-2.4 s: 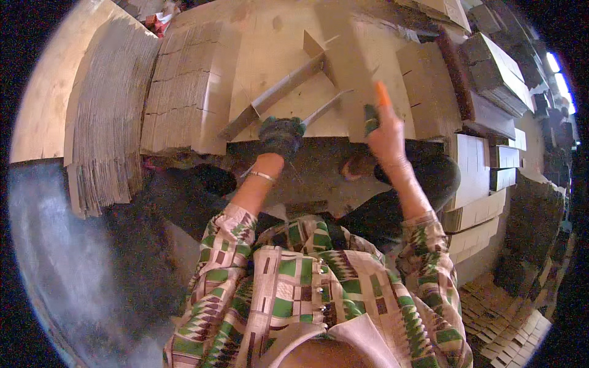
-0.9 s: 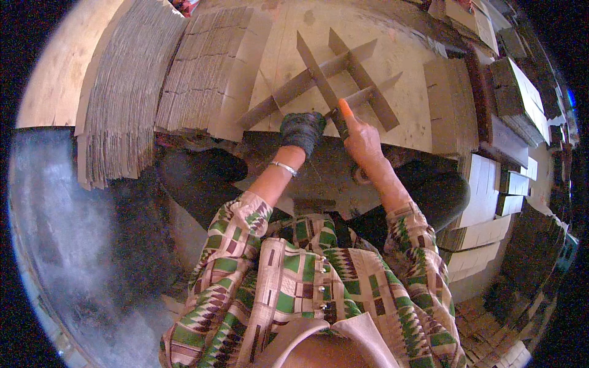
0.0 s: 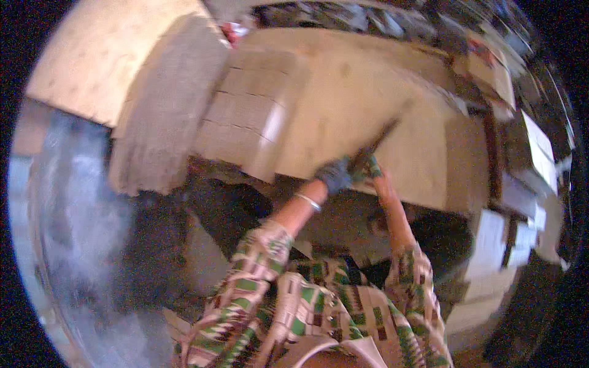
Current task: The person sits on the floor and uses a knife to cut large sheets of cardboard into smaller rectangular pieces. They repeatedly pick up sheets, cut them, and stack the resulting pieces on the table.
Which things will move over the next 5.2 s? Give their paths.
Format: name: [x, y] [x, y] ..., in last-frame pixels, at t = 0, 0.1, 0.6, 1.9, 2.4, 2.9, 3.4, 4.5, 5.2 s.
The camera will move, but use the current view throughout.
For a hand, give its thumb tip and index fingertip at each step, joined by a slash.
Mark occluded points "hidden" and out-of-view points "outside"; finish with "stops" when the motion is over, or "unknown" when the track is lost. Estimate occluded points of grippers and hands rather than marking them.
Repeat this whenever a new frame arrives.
cardboard divider grid: [366, 152] [361, 148] [152, 73] hidden hidden hidden hidden hidden hidden
long slotted cardboard strip: hidden hidden hidden [307, 145] [346, 164] [356, 184] [362, 191] [372, 190] [376, 193]
short slotted cardboard strip: hidden hidden hidden [393, 151] [457, 178] [361, 164] [350, 179] [340, 182] [346, 197]
left hand: [360, 174]/[350, 167] [348, 165]/[345, 163] [148, 85]/[145, 82] [284, 177]/[280, 175] [318, 191]/[314, 185] [345, 193]/[342, 190] [349, 200]/[349, 195] [328, 178]/[324, 176] [334, 180]/[321, 170]
right hand: [375, 174]/[374, 165] [360, 158]/[352, 158] [358, 199]/[355, 195] [392, 203]/[404, 180] [457, 205]/[464, 195] [382, 213]/[386, 179] [371, 212]/[365, 184] [359, 204]/[350, 174] [361, 206]/[355, 175]

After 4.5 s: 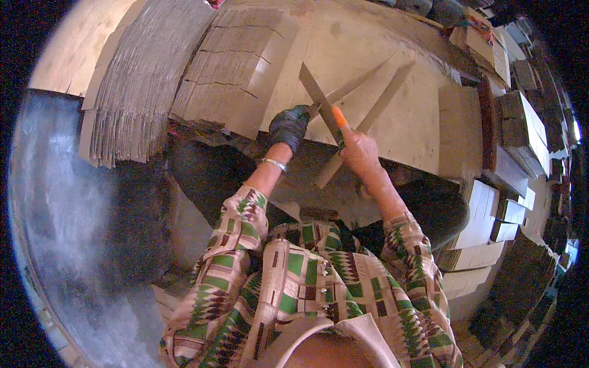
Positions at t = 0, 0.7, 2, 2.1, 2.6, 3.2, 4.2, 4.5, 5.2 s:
long slotted cardboard strip: [364, 126] [367, 130] [338, 120] [336, 120] [340, 121] [342, 126] stops
short slotted cardboard strip: [327, 112] [333, 131] [294, 130] [294, 130] [294, 130] [294, 130] [297, 142] [297, 145] [302, 135]
long slotted cardboard strip: [327, 101] [332, 99] [316, 86] [316, 86] [316, 86] [317, 91] [328, 90] stops
short slotted cardboard strip: hidden hidden [443, 93] [431, 94] [384, 73] [369, 83] [376, 95] stops
short slotted cardboard strip: hidden hidden hidden hidden hidden hidden [456, 131] [457, 119] [339, 100]
left hand: [310, 114]/[306, 112] [317, 115]/[302, 105] [354, 113]/[348, 113] [351, 112]/[344, 112] [358, 113]/[350, 114] [330, 83]/[324, 86] [327, 107]/[315, 87] [321, 139]/[313, 117] [329, 135]/[326, 135]
right hand: [345, 142]/[337, 108] [347, 145]/[341, 111] [446, 142]/[458, 118] [426, 136]/[441, 104] [386, 122]/[396, 91] [379, 127]/[381, 95] [457, 158]/[463, 148] [459, 146]/[466, 136] [359, 143]/[354, 106]

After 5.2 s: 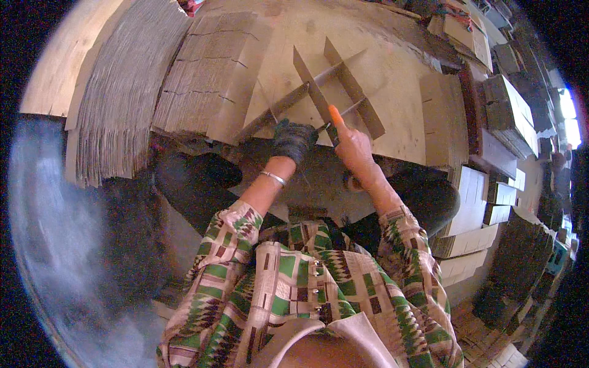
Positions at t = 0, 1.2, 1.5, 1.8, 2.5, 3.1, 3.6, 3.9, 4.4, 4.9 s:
long slotted cardboard strip: [327, 125] [76, 30] [90, 71] hidden hidden hidden hidden hidden hidden hidden
long slotted cardboard strip: hidden hidden hidden [240, 77] [250, 62] [320, 110] [325, 121] [332, 122] [331, 116] [348, 130]
short slotted cardboard strip: hidden hidden hidden [445, 114] [424, 83] [306, 90] [310, 107] [310, 107] [287, 82] [304, 127]
long slotted cardboard strip: hidden hidden hidden hidden hidden hidden hidden [239, 86] [253, 90] [295, 106]
left hand: [311, 135]/[309, 135] [74, 53]/[73, 46] [99, 85]/[92, 81] [195, 99]/[160, 79] [237, 109]/[232, 108] [294, 135]/[295, 130] [317, 142]/[310, 129] [230, 120]/[206, 100] [245, 107]/[242, 105] [292, 117]/[282, 116]
right hand: [342, 141]/[334, 104] [324, 134]/[321, 130] [331, 135]/[329, 128] [411, 134]/[429, 113] [420, 124]/[426, 112] [341, 141]/[335, 104] [337, 149]/[330, 117] [340, 116]/[341, 85] [323, 127]/[314, 90] [316, 144]/[305, 112]

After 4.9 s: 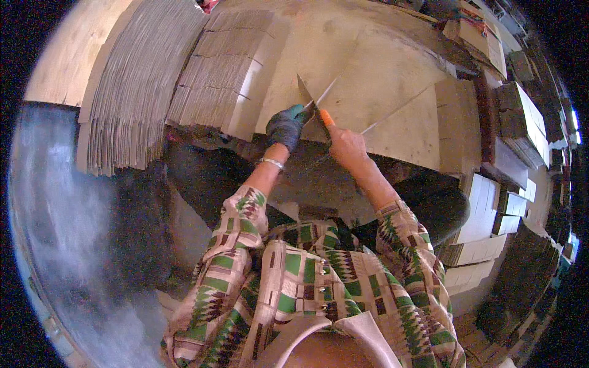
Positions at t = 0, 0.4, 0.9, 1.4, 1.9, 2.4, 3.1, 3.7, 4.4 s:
long slotted cardboard strip: [366, 130] [366, 131] [341, 120] [338, 114] [331, 117] [337, 118] [341, 119] [338, 124] [346, 117]
short slotted cardboard strip: [324, 124] [336, 142] [295, 142] [288, 132] stops
long slotted cardboard strip: [315, 103] [313, 96] [319, 89] stops
short slotted cardboard strip: hidden hidden [456, 123] [459, 116] [465, 103] [412, 79] [379, 77] [374, 77] [377, 82]
left hand: [312, 114]/[301, 112] [318, 99]/[309, 87] [304, 103]/[291, 84] [354, 116]/[347, 109] [347, 110]/[341, 108] [349, 113]/[345, 115] [355, 116]/[350, 117] [328, 81]/[324, 82] [362, 115]/[354, 108]
right hand: [334, 141]/[325, 109] [374, 136]/[366, 120] [399, 122]/[403, 100] [469, 142]/[471, 134] [467, 137]/[473, 125] [416, 124]/[422, 93] [388, 126]/[387, 92] [383, 125]/[380, 92] [384, 119]/[383, 92]

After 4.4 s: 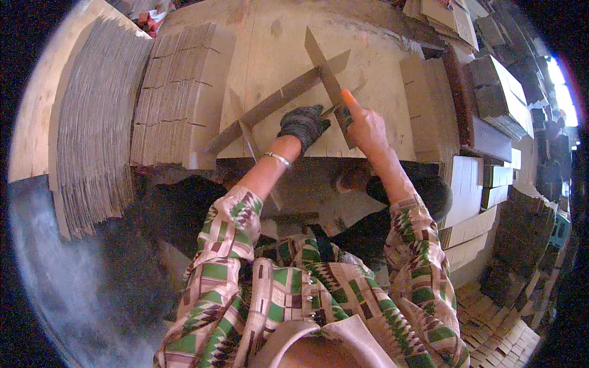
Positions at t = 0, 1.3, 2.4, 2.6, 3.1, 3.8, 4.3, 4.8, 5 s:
long slotted cardboard strip: [308, 124] [311, 134] [311, 134] [317, 128] [315, 129] [280, 96] [66, 114] hidden hidden
short slotted cardboard strip: [253, 147] [253, 147] [257, 145] [271, 142] [275, 141] hidden hidden hidden hidden
long slotted cardboard strip: [281, 97] [282, 97] [293, 93] [293, 93] [293, 93] hidden hidden hidden hidden
short slotted cardboard strip: [331, 87] [329, 88] [341, 96] [341, 96] [341, 96] hidden hidden hidden hidden
short slotted cardboard strip: hidden hidden [412, 78] [317, 88] [308, 104] hidden hidden hidden hidden
left hand: [327, 118]/[318, 110] [290, 89]/[290, 91] [287, 151]/[280, 141] [295, 140]/[293, 140] [302, 135]/[297, 136] [273, 110]/[270, 111] [78, 106]/[69, 102] [221, 127]/[194, 106] [207, 118]/[197, 111]
right hand: [349, 117]/[345, 90] [349, 145]/[344, 103] [416, 115]/[424, 99] [345, 150]/[347, 110] [329, 146]/[323, 113] [305, 113]/[301, 112] [307, 136]/[303, 132] [437, 131]/[447, 116] [449, 128]/[453, 116]

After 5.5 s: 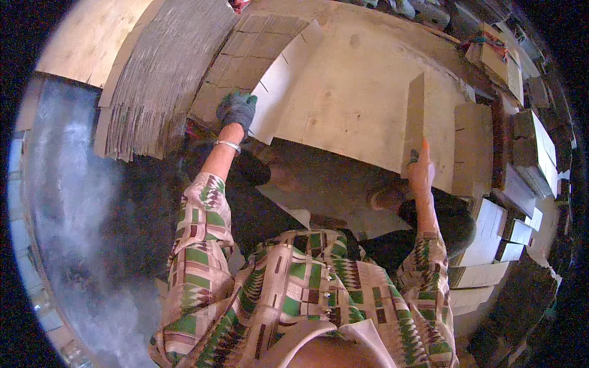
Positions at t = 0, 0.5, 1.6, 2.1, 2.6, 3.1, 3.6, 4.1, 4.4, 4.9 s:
long slotted cardboard strip: [276, 81] [346, 122] [364, 134] [369, 129] [380, 148] [356, 147] [366, 130] [359, 132] [363, 137] [364, 139]
short slotted cardboard strip: [416, 124] [345, 90] [342, 109] [327, 93] [346, 137] [315, 147] [319, 142] stops
long slotted cardboard strip: hidden hidden [282, 86] [312, 102] [346, 109] [339, 106] [345, 103] stops
short slotted cardboard strip: hidden hidden hidden hidden hidden [477, 151] [473, 149] [412, 98] [405, 97] [394, 97]
left hand: [255, 98]/[248, 98] [327, 136]/[331, 129] [270, 117]/[253, 94] [302, 113]/[299, 109] [330, 119]/[319, 106] [321, 115]/[315, 106] [377, 137]/[371, 119] [374, 131]/[369, 132] [382, 124]/[373, 119] [359, 99]/[355, 101]
right hand: [413, 160]/[425, 136] [370, 148]/[371, 110] [362, 132]/[361, 102] [358, 142]/[351, 105] [371, 157]/[368, 122] [355, 158]/[350, 137] [482, 171]/[486, 168] [412, 139]/[425, 105] [402, 136]/[413, 106] [397, 132]/[400, 101]

